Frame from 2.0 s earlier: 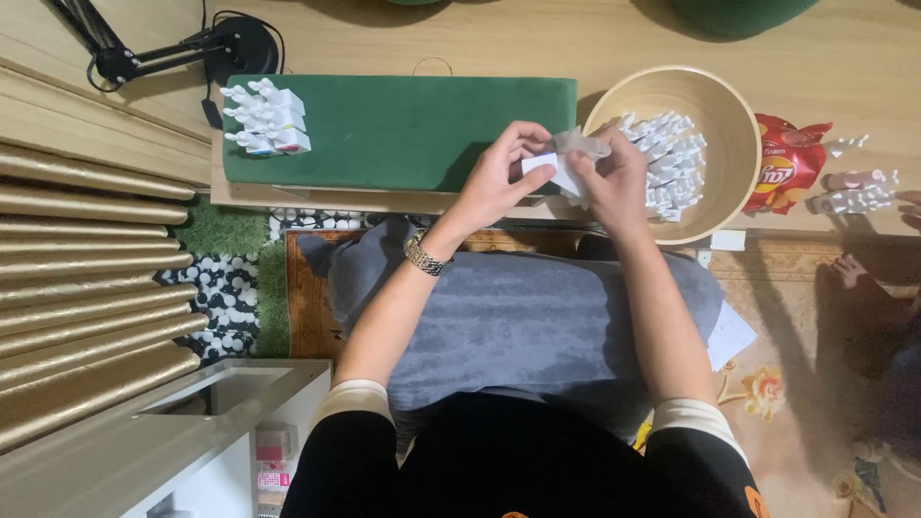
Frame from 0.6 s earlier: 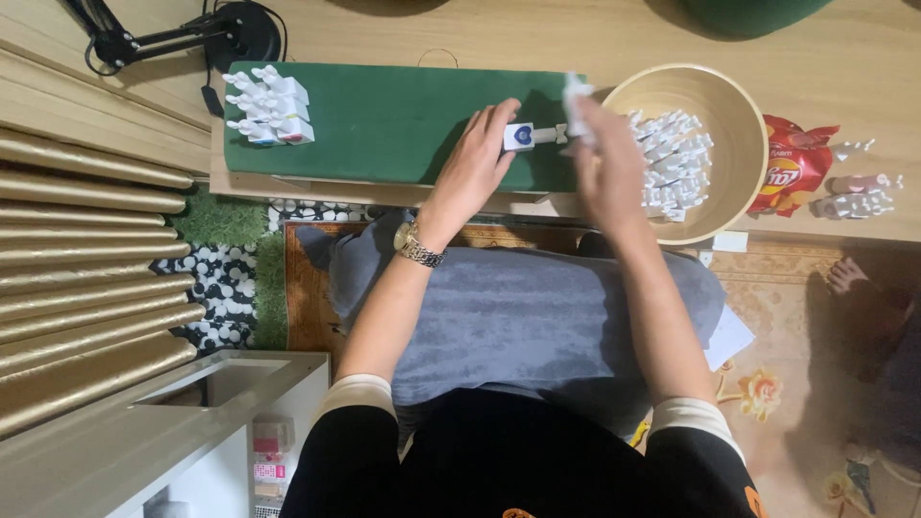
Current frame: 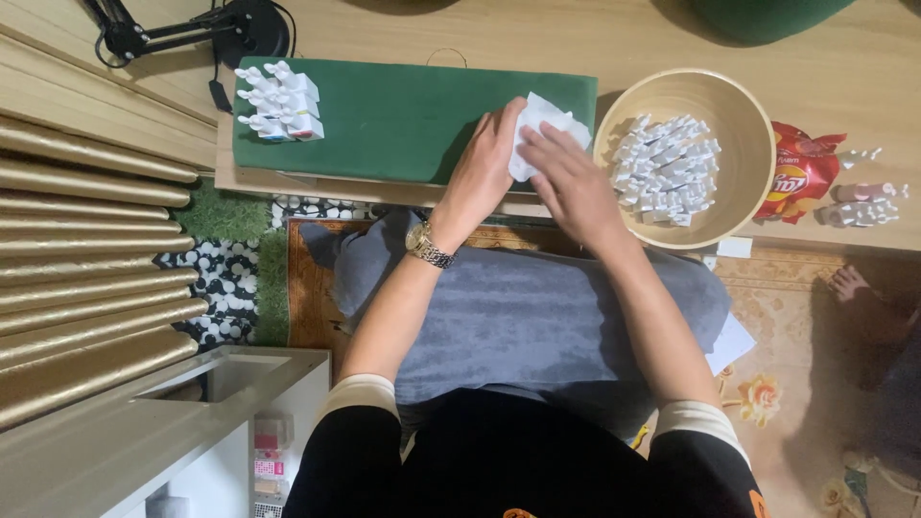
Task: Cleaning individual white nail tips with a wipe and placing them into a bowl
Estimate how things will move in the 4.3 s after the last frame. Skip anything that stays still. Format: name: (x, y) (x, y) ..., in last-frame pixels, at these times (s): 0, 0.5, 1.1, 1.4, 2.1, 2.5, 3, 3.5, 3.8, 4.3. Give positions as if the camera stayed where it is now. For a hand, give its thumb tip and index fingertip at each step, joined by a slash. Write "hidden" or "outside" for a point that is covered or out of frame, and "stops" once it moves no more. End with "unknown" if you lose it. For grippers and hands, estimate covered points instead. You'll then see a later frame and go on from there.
white nail tip stand with blue heart: hidden hidden (546, 118) (556, 134) (577, 160) (577, 156) (563, 153) (545, 126) (545, 129) (548, 141)
white wipe: (547, 132) (549, 128) (637, 105) (562, 113) (587, 135) (594, 141) (579, 151) (631, 131) (557, 148) (565, 156)
left hand: (510, 163)/(525, 102) (525, 164)/(524, 105) (547, 144)/(544, 97) (556, 152)/(557, 115) (577, 171)/(586, 143) (579, 169)/(583, 145) (567, 159)/(567, 136) (542, 127)/(537, 106) (553, 134)/(546, 118) (556, 139)/(539, 125)
right hand: (531, 175)/(515, 144) (554, 158)/(539, 135) (592, 145)/(580, 136) (577, 150)/(557, 120) (591, 138)/(581, 112) (595, 139)/(587, 112) (592, 141)/(573, 125) (672, 122)/(636, 130) (556, 166)/(557, 121) (555, 163)/(560, 150)

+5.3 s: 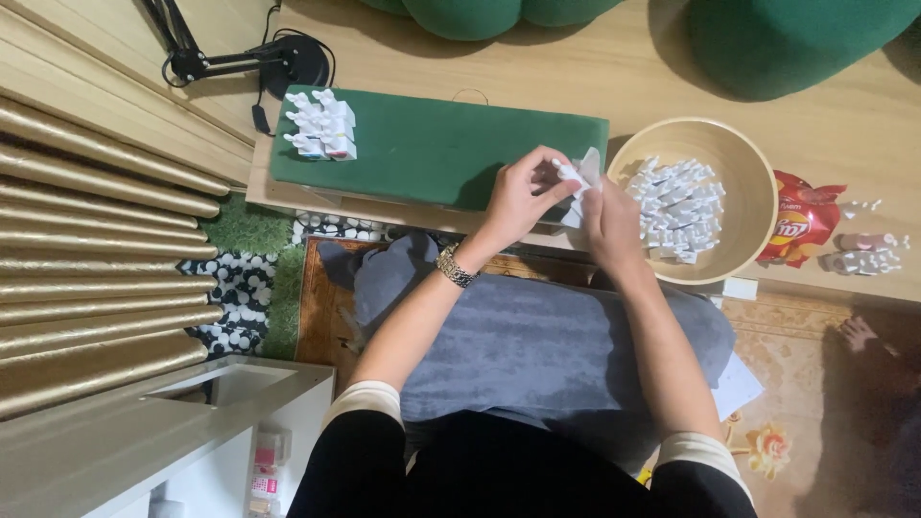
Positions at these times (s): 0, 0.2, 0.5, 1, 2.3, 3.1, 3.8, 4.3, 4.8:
white nail tip stand with blue heart: (573, 178) (569, 177) (547, 159) (566, 177) (588, 183) (584, 182) stops
white wipe: (586, 184) (596, 176) (609, 168) (582, 175) (649, 171) (643, 167) (644, 172) (631, 174) (625, 177)
left hand: (579, 184)/(569, 166) (571, 173)/(561, 156) (555, 172)/(551, 149) (558, 196)/(560, 166) (587, 213)/(575, 146) (581, 210)/(574, 146) stops
right hand: (589, 190)/(585, 201) (609, 183)/(607, 200) (642, 175)/(622, 198) (600, 184)/(592, 162) (658, 169)/(642, 183) (640, 166)/(637, 177) (624, 174)/(636, 170) (618, 176)/(622, 181) (614, 177)/(619, 181)

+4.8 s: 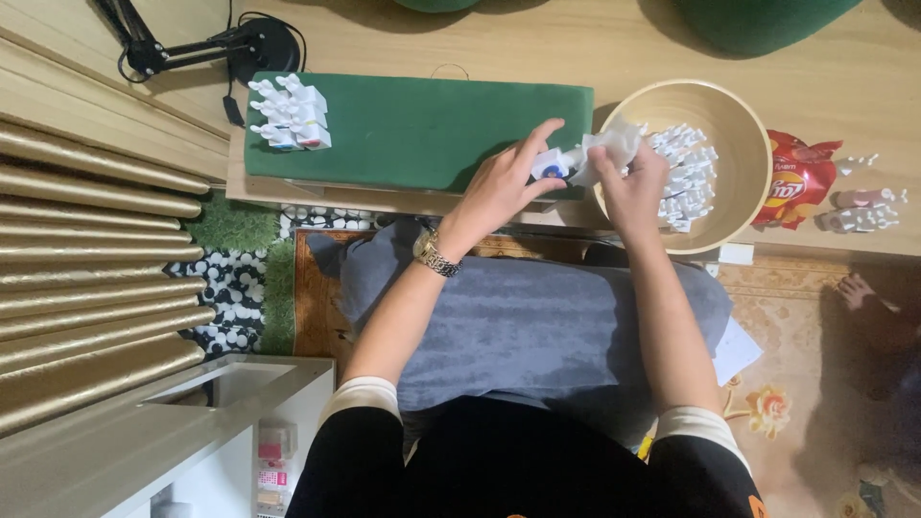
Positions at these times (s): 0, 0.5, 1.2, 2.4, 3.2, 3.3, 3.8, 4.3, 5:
white nail tip stand with blue heart: (561, 163) (569, 151) (564, 162) (574, 160) (598, 172) (591, 164) (579, 154) (585, 167) (552, 154)
white wipe: (610, 148) (621, 143) (583, 151) (601, 152) (627, 149) (619, 151) (615, 151) (650, 129) (580, 129)
left hand: (563, 187)/(561, 122) (566, 170)/(561, 130) (570, 180)/(565, 146) (576, 175)/(569, 146) (580, 191)/(590, 162) (573, 182)/(582, 157) (564, 169)/(569, 147) (573, 183)/(575, 162) (549, 154)/(556, 136)
right hand: (599, 150)/(605, 153) (631, 140)/(622, 150) (583, 149)/(572, 147) (618, 145)/(630, 141) (634, 130)/(632, 125) (635, 130)/(622, 122) (609, 142)/(615, 139) (648, 135)/(667, 122) (576, 155)/(562, 141)

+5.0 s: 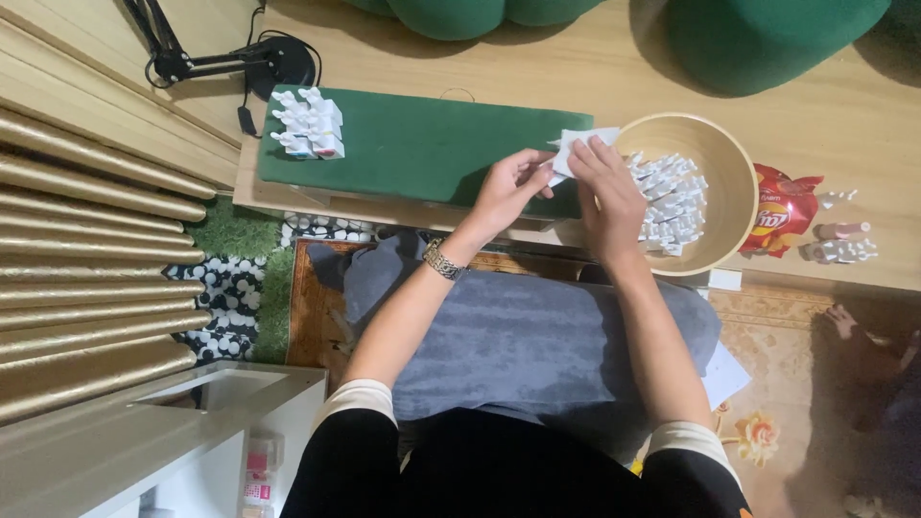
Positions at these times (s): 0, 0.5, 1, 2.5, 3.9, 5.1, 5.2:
white nail tip stand with blue heart: (554, 171) (562, 149) (539, 179) (529, 182) (526, 176) stops
white wipe: (581, 148) (606, 156) (598, 170) (581, 170) (581, 184) stops
left hand: (551, 171)/(558, 155) (542, 157)/(558, 148) (572, 192)/(556, 181) (564, 189)/(545, 184) (562, 182)/(533, 182) (560, 190)/(538, 178) (556, 183)/(535, 178)
right hand: (577, 172)/(565, 158) (633, 154)/(635, 134) (609, 160)/(606, 150) (606, 158)/(601, 159) (613, 157)/(614, 180) (599, 167)/(600, 172) (594, 170)/(596, 174)

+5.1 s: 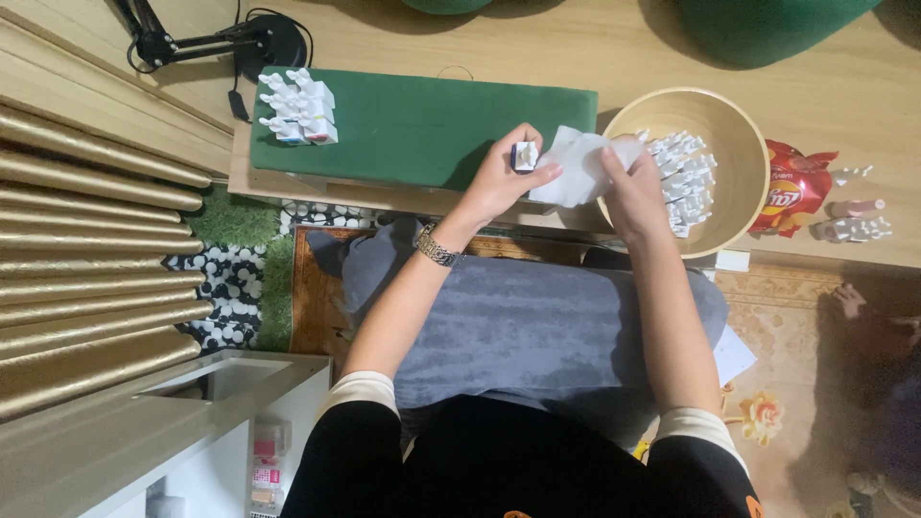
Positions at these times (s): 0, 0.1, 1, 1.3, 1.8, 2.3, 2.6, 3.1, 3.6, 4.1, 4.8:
white nail tip stand with blue heart: (524, 155) (523, 153) (552, 160) (540, 148) (544, 161) (528, 133) (521, 117) (559, 158) (546, 131) (549, 136) (560, 144)
white wipe: (581, 165) (578, 166) (575, 158) (607, 143) (569, 164) (561, 138) (576, 161) (589, 151) (602, 138) (568, 148) (606, 140)
left hand: (563, 172)/(541, 160) (559, 165)/(537, 160) (554, 175)/(539, 138) (542, 163)/(520, 143) (562, 182)/(553, 149) (551, 140)/(531, 130) (520, 115)/(518, 116) (565, 179)/(557, 146) (557, 150)/(540, 119) (553, 148)/(554, 129) (563, 153)/(562, 123)
right hand: (604, 148)/(605, 152) (599, 150)/(601, 155) (596, 156)/(582, 137) (648, 133)/(630, 109) (563, 178)/(552, 140) (562, 177)/(546, 136) (600, 154)/(571, 128) (600, 143)/(588, 134) (640, 134)/(632, 125) (568, 156)/(553, 128) (637, 131)/(618, 122)

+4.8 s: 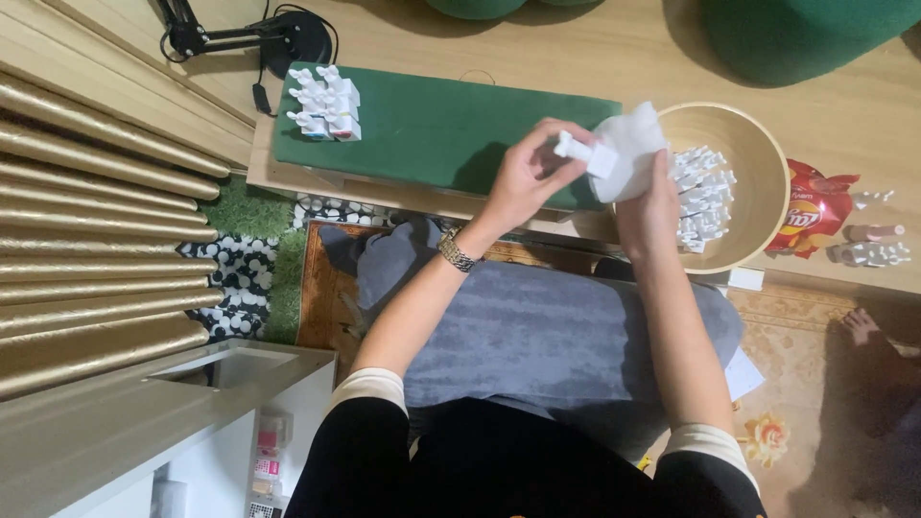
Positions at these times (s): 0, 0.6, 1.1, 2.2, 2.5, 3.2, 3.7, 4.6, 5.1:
white nail tip stand with blue heart: (586, 152) (596, 166) (584, 152) (575, 153) (576, 155) (571, 158) (575, 160) (564, 154) (577, 150)
white wipe: (629, 151) (613, 162) (643, 160) (587, 170) (591, 179) (589, 168) (591, 195) (582, 177) (593, 171)
left hand: (587, 162)/(589, 133) (591, 174)/(595, 153) (577, 158)/(576, 136) (587, 170)/(580, 144) (589, 168)/(577, 151) (591, 171)/(568, 155) (582, 157)/(568, 152) (577, 156)/(571, 142) (579, 161)/(573, 134)
right hand: (662, 144)/(641, 134) (634, 148)/(612, 138) (689, 147)/(673, 134) (571, 177)/(576, 146) (583, 178)/(577, 149) (578, 182)/(583, 157) (589, 177)/(596, 177) (572, 184)/(574, 148) (597, 170)/(592, 147)

